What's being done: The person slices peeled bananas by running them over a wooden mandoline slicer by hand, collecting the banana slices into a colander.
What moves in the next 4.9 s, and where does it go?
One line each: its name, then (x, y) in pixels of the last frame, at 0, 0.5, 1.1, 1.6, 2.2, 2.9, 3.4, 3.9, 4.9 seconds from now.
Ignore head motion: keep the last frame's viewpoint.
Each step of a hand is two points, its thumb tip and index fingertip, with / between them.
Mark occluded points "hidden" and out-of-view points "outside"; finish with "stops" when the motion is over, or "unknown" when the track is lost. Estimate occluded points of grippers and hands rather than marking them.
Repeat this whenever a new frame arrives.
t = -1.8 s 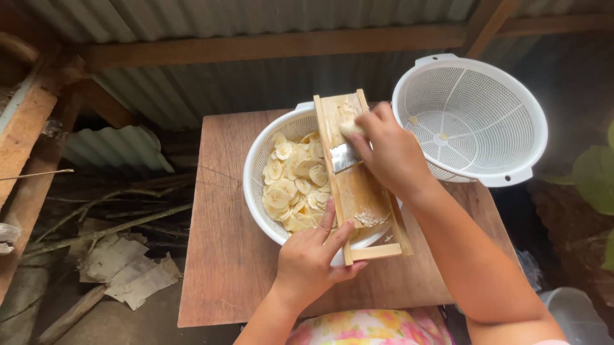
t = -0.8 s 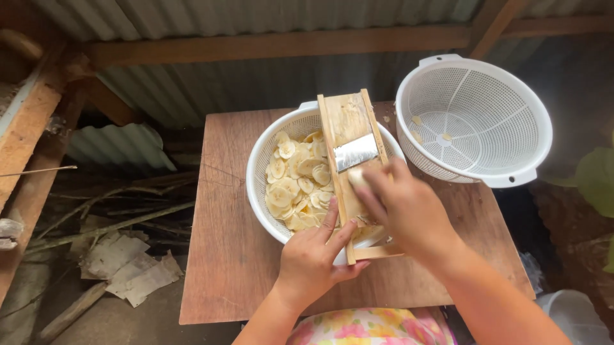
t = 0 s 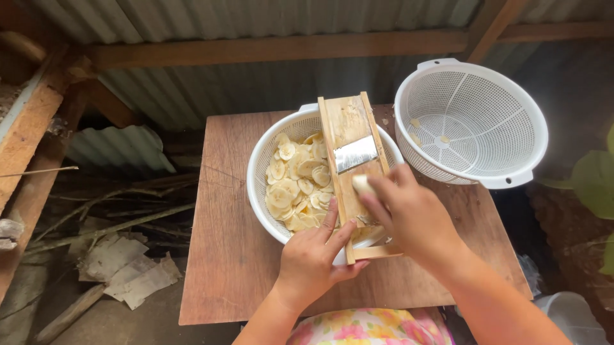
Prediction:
peeled banana piece: (363, 184) (355, 126) (358, 142) (364, 189) (369, 202) (369, 200) (368, 170) (360, 114) (369, 198)
right hand: (366, 198)/(370, 184) (350, 129)/(361, 127) (355, 141)/(366, 141) (371, 207)/(371, 192) (374, 219)/(374, 199) (377, 221)/(377, 199) (372, 187)/(375, 173) (354, 124)/(361, 117) (372, 216)/(375, 195)

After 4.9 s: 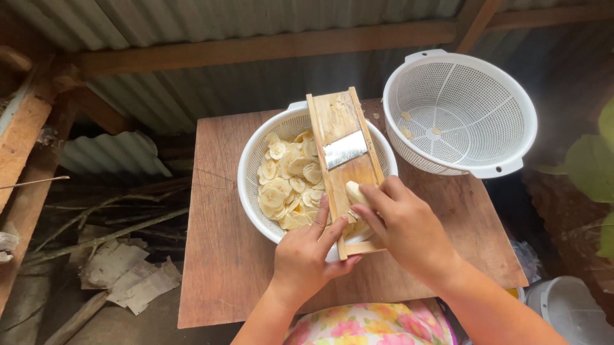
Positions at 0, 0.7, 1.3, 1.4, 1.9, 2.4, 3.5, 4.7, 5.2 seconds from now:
wooden mandoline slicer: (350, 172) (350, 172) (351, 173) (352, 171) (352, 174) (350, 170) (352, 172) (353, 175) (296, 147)
peeled banana piece: (355, 193) (351, 155) (343, 118) (348, 144) (346, 120) (350, 170) (350, 139) (347, 122) (397, 86)
left hand: (355, 255)/(343, 217) (355, 254)/(342, 218) (354, 255)/(342, 218) (355, 255)/(343, 218) (355, 257)/(343, 219) (355, 253)/(342, 217) (355, 255)/(342, 218) (358, 259)/(343, 219) (266, 221)/(261, 182)
right hand: (358, 210)/(360, 190) (353, 166)/(351, 148) (343, 127)/(344, 108) (351, 154)/(351, 133) (345, 129)/(345, 111) (358, 192)/(355, 168) (351, 147)/(353, 129) (344, 129)/(349, 116) (426, 79)/(402, 85)

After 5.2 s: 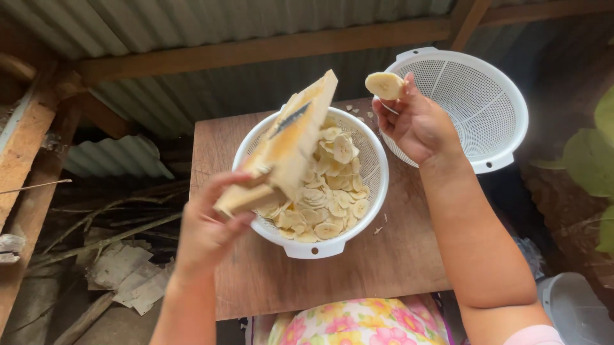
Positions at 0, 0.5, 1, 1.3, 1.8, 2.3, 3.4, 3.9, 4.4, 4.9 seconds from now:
wooden mandoline slicer: (283, 146) (258, 134) (342, 186) (352, 175) (361, 173) (361, 173) (342, 171) (351, 177) stops
peeled banana piece: (385, 85) (351, 137) (381, 163) (382, 172) (380, 180) (380, 179) (341, 188) (350, 160) (355, 199) (349, 136)
left hand: (253, 217)/(250, 180) (211, 216)/(212, 166) (325, 273)/(321, 235) (341, 263)/(336, 221) (331, 172)/(321, 161) (331, 172)/(328, 168) (338, 259)/(335, 221) (335, 257)/(334, 229) (338, 253)/(336, 223) (344, 255)/(336, 223)
right hand: (412, 78)/(389, 84) (365, 126)/(351, 132) (395, 166)/(386, 153) (394, 175)/(384, 161) (394, 183)/(383, 170) (393, 183)/(383, 169) (348, 201)/(344, 180) (356, 171)/(357, 155) (361, 213)/(362, 191) (349, 141)/(352, 126)

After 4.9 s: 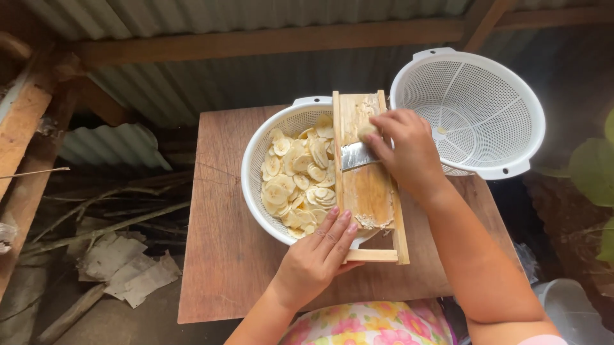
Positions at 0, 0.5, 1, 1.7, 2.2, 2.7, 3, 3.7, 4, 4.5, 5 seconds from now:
peeled banana piece: (367, 132) (370, 147) (369, 194) (371, 190) (370, 131) (376, 203) (364, 143) (361, 184) (359, 148) (361, 177) (358, 129)
right hand: (367, 137)/(371, 121) (373, 153)/(375, 137) (373, 205)/(374, 183) (374, 203)/(377, 183) (368, 137)/(374, 122) (382, 217)/(380, 195) (367, 147)/(369, 132) (367, 193)/(365, 174) (363, 155)/(363, 139) (364, 189)/(366, 168) (359, 134)/(361, 117)

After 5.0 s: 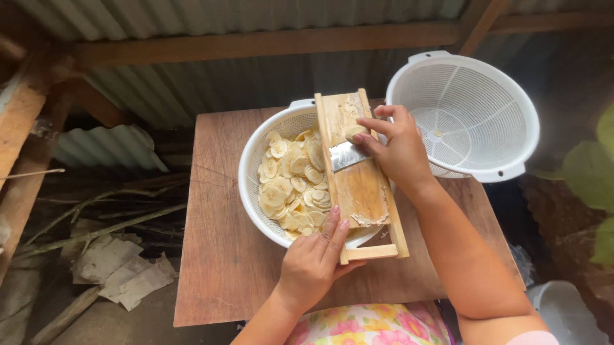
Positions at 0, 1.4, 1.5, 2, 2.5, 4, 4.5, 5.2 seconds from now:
peeled banana piece: (356, 133) (361, 177) (359, 158) (363, 186) (362, 135) (358, 138) (357, 142) (356, 146)
whole peeled banana: hidden hidden hidden hidden hidden (162, 317) (427, 97) (481, 145)
left hand: (359, 257)/(341, 217) (362, 256)/(345, 217) (363, 256)/(346, 217) (363, 257)/(345, 216) (362, 261)/(349, 218) (153, 269)/(176, 254) (432, 95)/(426, 86) (362, 288)/(366, 215)
right hand: (357, 138)/(359, 121) (363, 188)/(363, 168) (361, 165)/(363, 147) (365, 196)/(366, 175) (358, 142)/(364, 127) (358, 144)/(361, 129) (367, 139)/(368, 122) (354, 153)/(359, 138)

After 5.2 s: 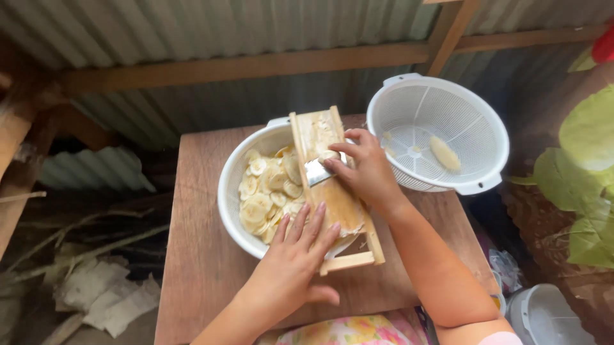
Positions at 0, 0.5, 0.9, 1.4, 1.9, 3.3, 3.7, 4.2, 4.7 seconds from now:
peeled banana piece: (329, 157) (334, 178) (326, 147) (332, 185) (324, 151) (328, 165) (334, 185) (337, 174) (341, 186)
left hand: (337, 293)/(337, 222) (334, 272)/(323, 220) (334, 275)/(323, 220) (331, 275)/(320, 219) (331, 275)/(318, 221) (329, 278)/(314, 224) (341, 289)/(324, 225) (336, 270)/(324, 220) (334, 271)/(323, 217)
right hand: (327, 163)/(332, 150) (332, 186)/(342, 173) (321, 151)/(334, 142) (338, 200)/(334, 181) (326, 165)/(324, 147) (332, 173)/(329, 158) (340, 197)/(335, 182) (341, 183)/(341, 170) (341, 196)/(348, 182)

